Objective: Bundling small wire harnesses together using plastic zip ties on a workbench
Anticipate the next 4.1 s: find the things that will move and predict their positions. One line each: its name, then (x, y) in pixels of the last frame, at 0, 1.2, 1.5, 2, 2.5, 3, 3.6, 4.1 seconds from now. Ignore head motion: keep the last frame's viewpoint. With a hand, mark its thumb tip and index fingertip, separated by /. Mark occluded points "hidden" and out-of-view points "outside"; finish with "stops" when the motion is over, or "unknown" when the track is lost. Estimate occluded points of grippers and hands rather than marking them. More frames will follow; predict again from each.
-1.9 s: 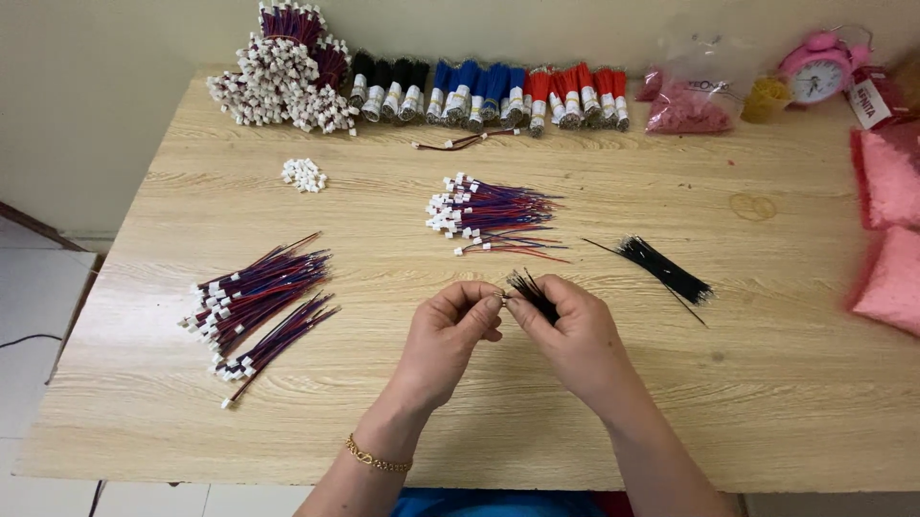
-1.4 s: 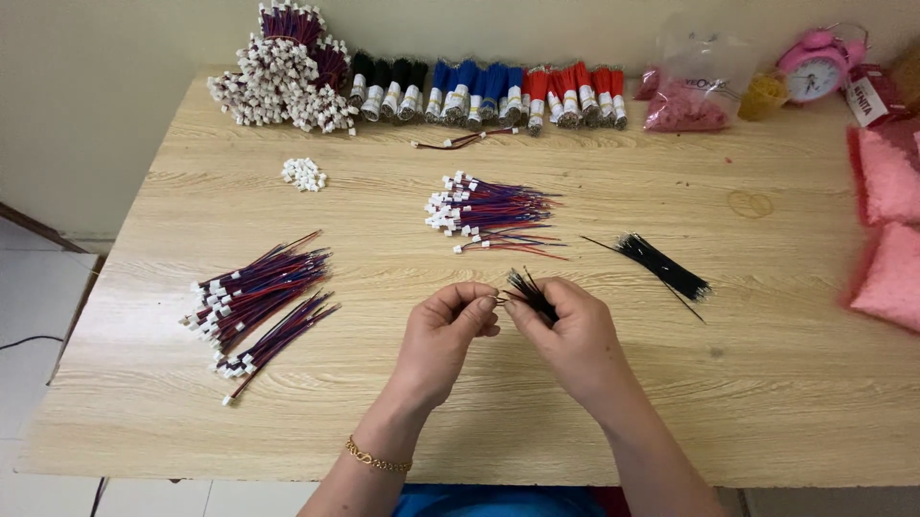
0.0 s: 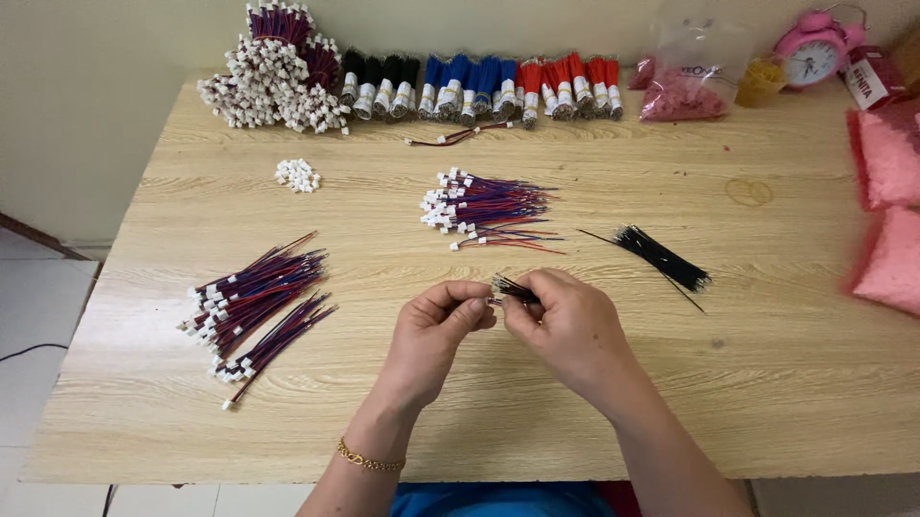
bunch of black wires: (517, 292) (556, 247) (538, 272) (524, 281) (525, 284) (529, 283) (523, 283) (519, 281)
wire harness with white connector: (500, 246) (501, 242) (494, 243) (494, 289) stops
left hand: (478, 302)/(485, 291) (461, 254)/(447, 237) (453, 250)/(450, 239) (494, 281)/(493, 274) (488, 281)/(489, 283) (481, 286)/(487, 276) stops
right hand: (504, 304)/(513, 303) (552, 256)/(542, 265) (532, 277)/(526, 278) (512, 287)/(507, 283) (513, 289)/(508, 285) (508, 288)/(509, 284) (505, 292)/(515, 293) (509, 293)/(519, 294)

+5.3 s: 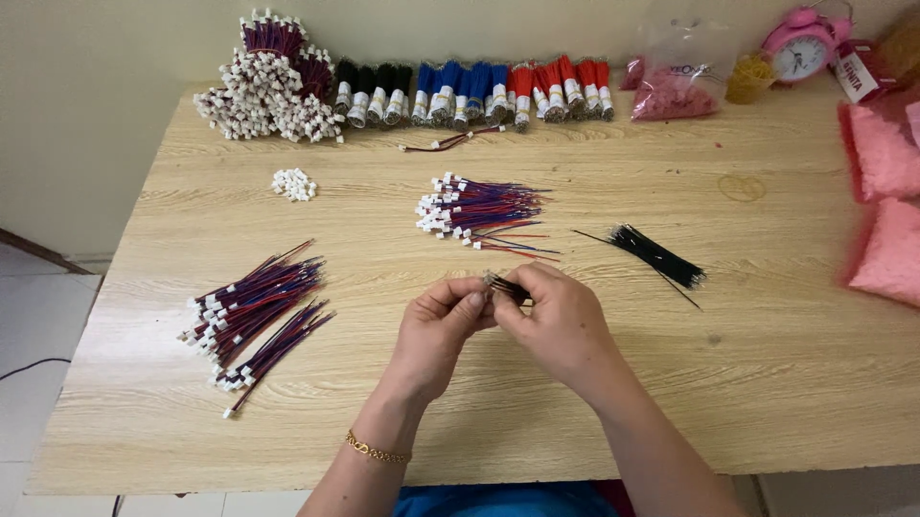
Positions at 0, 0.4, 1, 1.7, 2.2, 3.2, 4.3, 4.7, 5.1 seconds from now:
bunch of black wires: (509, 289) (531, 264) (543, 257) (519, 283) (531, 280) (517, 280) stops
wire harness with white connector: (487, 297) (502, 303) (505, 311) stops
wire harness with white connector: (513, 250) (513, 250) (514, 244) (495, 283) (501, 290) (497, 295) stops
left hand: (478, 296)/(485, 286) (474, 296)/(481, 286) (480, 250)/(477, 248) (492, 284)/(491, 277) (479, 287)/(484, 274) stops
right hand: (495, 301)/(503, 301) (520, 270)/(517, 283) (542, 261)/(532, 266) (511, 290)/(504, 284) (516, 283)/(515, 279) (505, 292)/(509, 293) (503, 294)/(508, 296) stops

